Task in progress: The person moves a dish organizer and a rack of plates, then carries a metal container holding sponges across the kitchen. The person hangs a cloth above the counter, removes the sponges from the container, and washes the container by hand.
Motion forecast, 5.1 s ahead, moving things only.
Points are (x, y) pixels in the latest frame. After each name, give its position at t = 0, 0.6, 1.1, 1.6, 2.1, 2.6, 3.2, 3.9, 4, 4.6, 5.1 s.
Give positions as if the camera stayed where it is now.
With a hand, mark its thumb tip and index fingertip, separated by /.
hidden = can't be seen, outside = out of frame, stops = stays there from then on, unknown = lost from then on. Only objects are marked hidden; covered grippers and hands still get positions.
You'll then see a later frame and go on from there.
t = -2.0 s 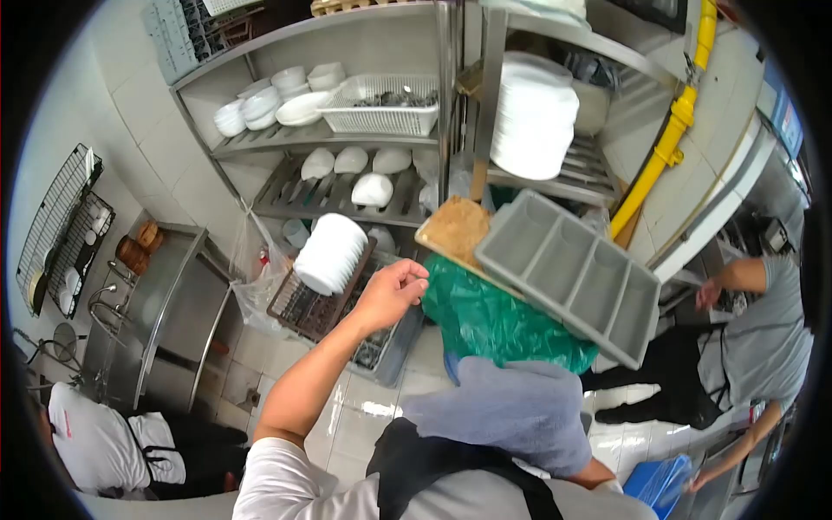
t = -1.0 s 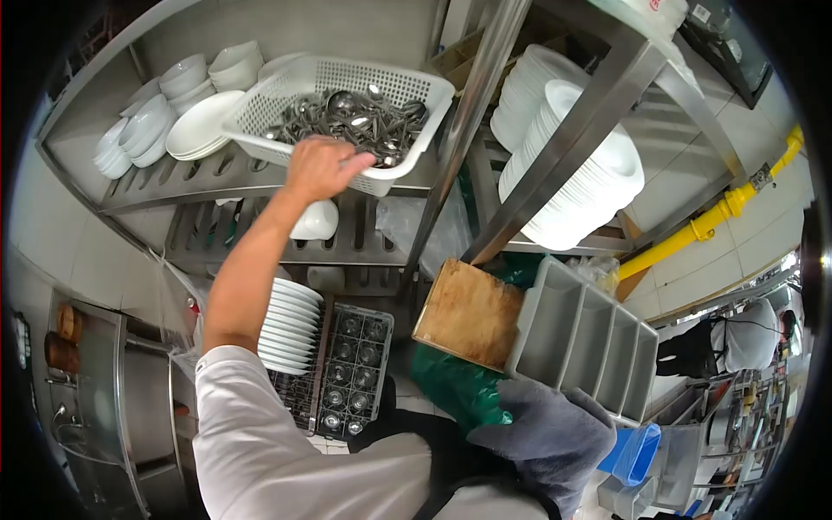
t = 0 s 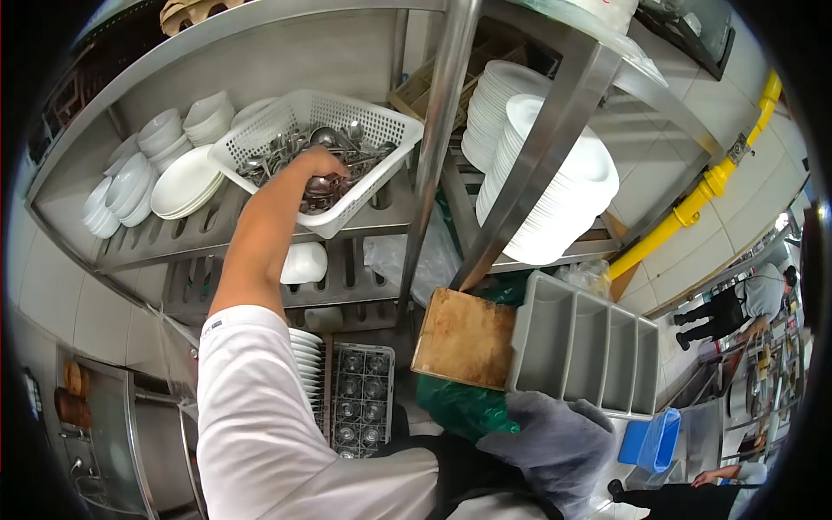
blue-gray towel: (553, 448) (554, 441) (556, 431) (563, 427) (558, 423) (538, 489) (537, 484) (546, 474) (562, 473) (584, 443) (561, 424)
bunch of metal spoons: hidden hidden (322, 141) (279, 156) (471, 429) outside outside (457, 439) (428, 396) hidden hidden
left hand: (345, 174)/(330, 168) (310, 150)/(308, 151) (329, 137)/(327, 144) (283, 143)/(290, 146) (478, 431)/(484, 419) outside (515, 519)/(517, 513) (473, 439)/(481, 444) (441, 405)/(445, 410) (356, 161)/(324, 143) (539, 394)/(541, 372)
right hand: (516, 434)/(537, 408) (543, 418)/(553, 408) (545, 418)/(565, 400) (558, 422)/(573, 406) (570, 439)/(580, 419) outside/(517, 513) outside (543, 487)/(543, 479) (559, 490)/(558, 479) (579, 468)/(587, 454) (622, 441)/(638, 423)

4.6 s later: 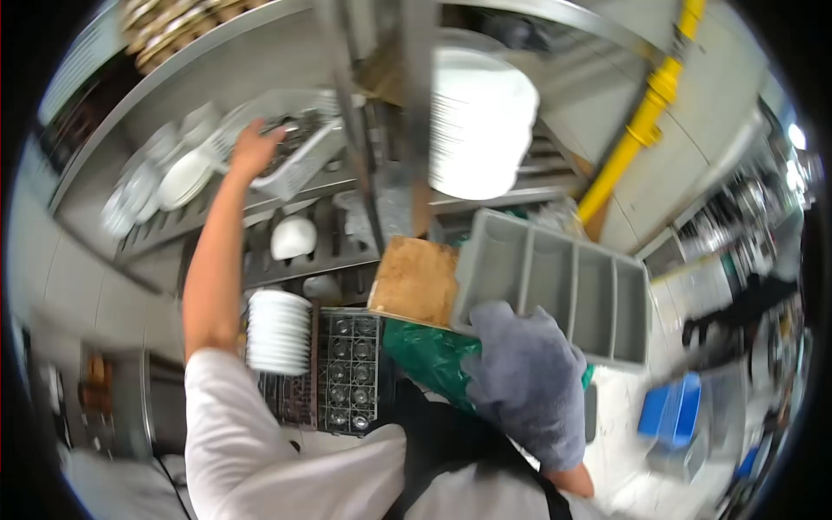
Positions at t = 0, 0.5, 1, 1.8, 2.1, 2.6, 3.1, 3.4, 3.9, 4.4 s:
blue-gray towel: (526, 377) (502, 354) (557, 304) (553, 289) (597, 67) (597, 7) outside stops
gray four-compartment organizer tray: (556, 286) (556, 286) (556, 286) (551, 290) (552, 291) (547, 291) (543, 295) (540, 284) (375, 189) (171, 64)
left hand: (282, 129)/(264, 122) (447, 305)/(462, 290) (520, 233)/(507, 197) (564, 261)/(562, 240) outside (633, 26)/outside (461, 302)/(445, 287) (447, 349)/(428, 302) (175, 416)/(89, 323) (116, 383)/(84, 365)
right hand: (501, 396)/(509, 378) (514, 343)/(525, 315) (629, 334)/(625, 324) (638, 342)/(653, 326) (643, 344)/(657, 326) (644, 336)/(651, 325) (643, 335)/(641, 316) (666, 332)/(660, 315) (591, 319)/(563, 289) (151, 254)/(133, 226)

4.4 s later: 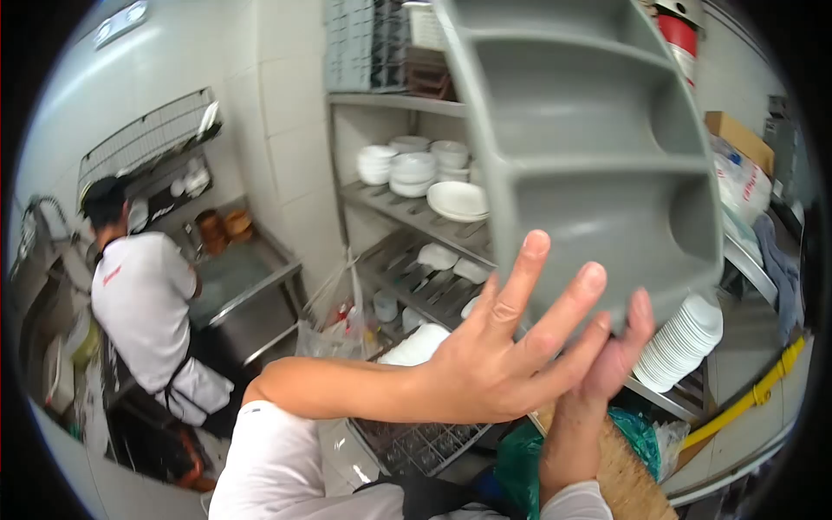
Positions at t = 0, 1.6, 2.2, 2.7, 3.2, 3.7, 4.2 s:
left hand: (553, 324)/(583, 301) (475, 28)/outside unknown
right hand: (644, 303)/(629, 276) (512, 324)/(528, 309) unknown

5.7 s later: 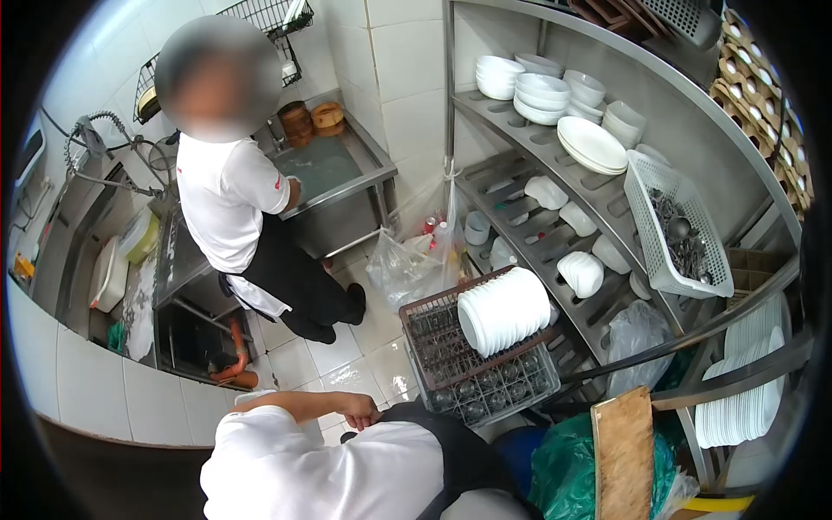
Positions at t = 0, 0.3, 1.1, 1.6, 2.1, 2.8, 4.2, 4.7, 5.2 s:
left hand: (383, 419)/(374, 426) (407, 410)/(397, 416) (445, 425)/(442, 426) (405, 399)/(403, 397) (450, 386)/(449, 381) (448, 380)/(449, 376) (450, 287)/(450, 282) (453, 295)/(449, 289) (450, 306)/(449, 297)
right hand: (478, 435)/(473, 431) (480, 435)/(475, 433) (484, 451)/(479, 448) (595, 433)/(596, 427) (721, 399)/(743, 413) (738, 375)/(741, 391) (733, 384)/(741, 398) (542, 350)/(548, 352) (548, 329)/(555, 330)

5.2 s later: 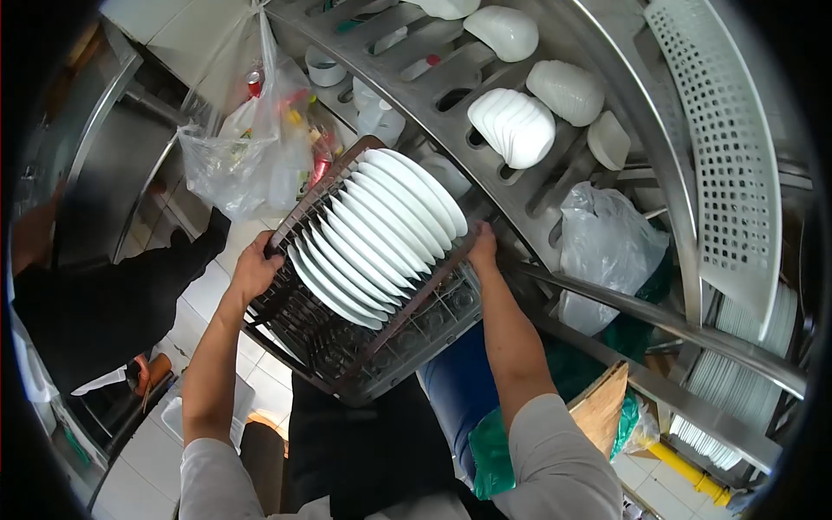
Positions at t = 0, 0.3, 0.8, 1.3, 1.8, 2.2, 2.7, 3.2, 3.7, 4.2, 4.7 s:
brown rack of white plates: (358, 263) (358, 258) (358, 249) (358, 248) (359, 243) (360, 243) (366, 248) (374, 260) (356, 275) (348, 285) (341, 300)
steel bowl with sponges: hidden hidden hidden hidden hidden hidden hidden (487, 224) (492, 242) (485, 251) (488, 275)
left hand: (279, 258)/(276, 235) (279, 264)/(273, 236) (280, 263)/(274, 236) (283, 265)/(275, 238) (283, 263)/(276, 238) (283, 264)/(275, 238) (286, 263)/(278, 237) (288, 264)/(279, 239) (263, 255)/(260, 247) (258, 268)/(251, 258) (242, 287)/(243, 273)
right hand: (465, 223)/(475, 218) (453, 192)/(462, 191) (444, 165)/(452, 157) (438, 162)/(444, 154) (435, 153)/(442, 145) (446, 173)/(454, 163) (495, 237)/(504, 237) (486, 247)/(482, 246) (492, 271)/(489, 272) (483, 280)/(482, 281) (480, 310)/(479, 309)

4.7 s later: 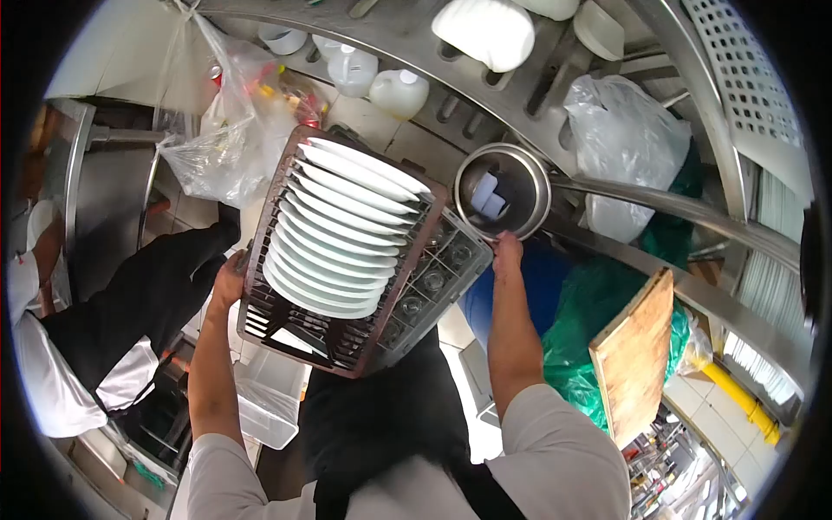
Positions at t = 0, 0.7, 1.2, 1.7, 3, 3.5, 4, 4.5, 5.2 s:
brown rack of white plates: (341, 250) (312, 255) stops
steel bowl with sponges: (502, 192) (512, 287) (458, 410) (376, 436) (195, 419) hidden hidden hidden (302, 408)
left hand: (249, 266)/(248, 252) (239, 280)/(240, 269) (246, 365)/(240, 351) (253, 445)/(247, 433) unknown
right hand: (501, 231)/(501, 231) (490, 342)/(486, 340) (465, 454)/(460, 449) (417, 469)/(411, 454) (159, 397)/(161, 394) (42, 378)/(43, 372) unknown

